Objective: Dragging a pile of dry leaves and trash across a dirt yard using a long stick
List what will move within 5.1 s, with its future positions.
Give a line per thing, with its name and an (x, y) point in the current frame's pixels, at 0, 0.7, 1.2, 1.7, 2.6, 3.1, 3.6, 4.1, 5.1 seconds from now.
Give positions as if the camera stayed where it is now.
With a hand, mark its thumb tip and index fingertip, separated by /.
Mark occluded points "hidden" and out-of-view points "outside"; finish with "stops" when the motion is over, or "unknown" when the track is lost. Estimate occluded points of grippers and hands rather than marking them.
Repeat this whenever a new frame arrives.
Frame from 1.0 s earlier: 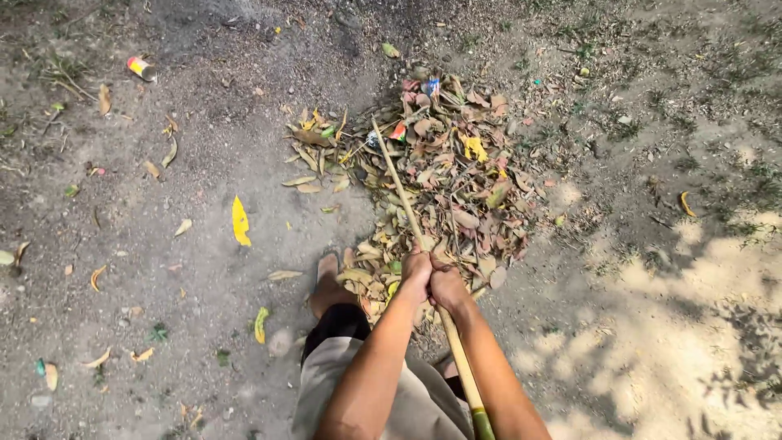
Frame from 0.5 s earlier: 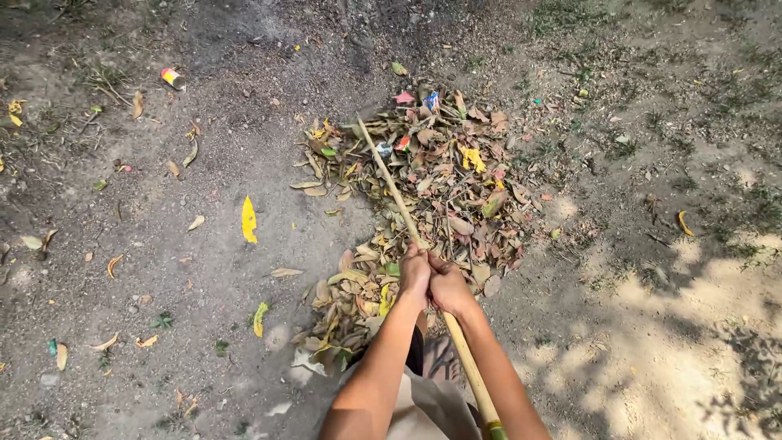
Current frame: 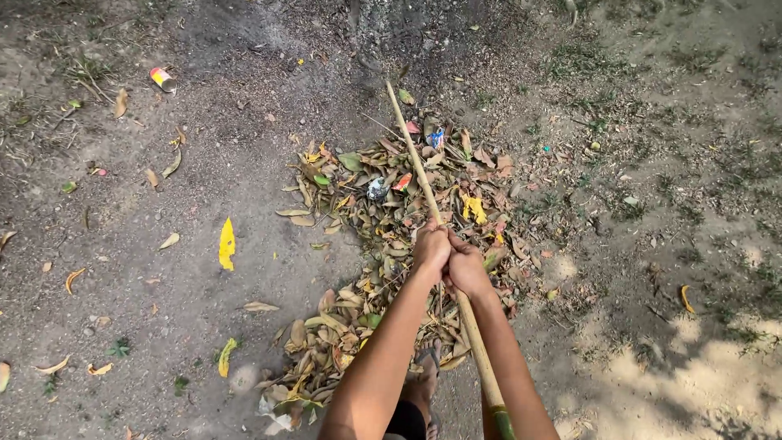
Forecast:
long bamboo stick: (437, 220) (449, 167) (441, 199) (467, 313) (528, 438) (447, 301) (396, 224) (413, 251) (536, 415)
pile of dry leaves and trash: (401, 251) (401, 251) (400, 245) (403, 259) (419, 287) (403, 259) (396, 248) (398, 250) (415, 272)
left hand: (445, 225)/(442, 215) (453, 171)/(455, 170) (445, 202)/(446, 197) (483, 322)/(478, 304) outside/(545, 438) (469, 318)/(459, 301) (407, 232)/(402, 226) (423, 256)/(415, 250) (573, 439)/(543, 415)
right hand: (448, 249)/(441, 238) (460, 191)/(453, 188) (460, 230)/(448, 240) (483, 341)/(474, 355) outside (467, 321)/(455, 319) (414, 241)/(408, 248) (435, 265)/(430, 279) (560, 425)/(548, 430)

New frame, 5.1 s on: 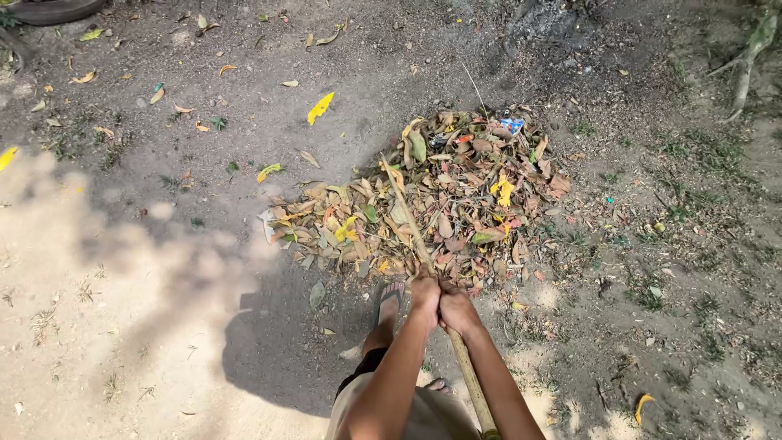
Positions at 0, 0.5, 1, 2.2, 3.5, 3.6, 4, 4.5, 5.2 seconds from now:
long bamboo stick: (429, 266) (390, 211) (343, 127) (432, 189) (333, 166) (336, 165) (394, 177) (490, 186) (380, 195)
pile of dry leaves and trash: (434, 202) (426, 195) (426, 195) (436, 180) (409, 151) (409, 151) (437, 154) (487, 157) (443, 160)
large yellow leaf: (320, 108) (320, 108) (317, 101) (351, 149) (337, 158) stops
curved yellow-green leaf: (269, 171) (269, 171) (269, 171) (269, 171) (269, 171) (256, 122) (289, 134) hidden hidden
left hand: (437, 278)/(433, 267) (398, 220)/(395, 215) (344, 128)/(343, 133) (445, 196)/(432, 194) (345, 169)/(334, 172) (349, 167)/(339, 171) (403, 174)/(389, 178) (501, 187)/(481, 191) (390, 193)/(377, 200)
right hand: (440, 293)/(430, 298) (401, 232)/(396, 235) (356, 144)/(356, 147) (455, 211)/(447, 209) (349, 172)/(340, 170) (356, 172)/(345, 171) (418, 185)/(403, 187) (516, 191)/(501, 197) (399, 192)/(386, 195)

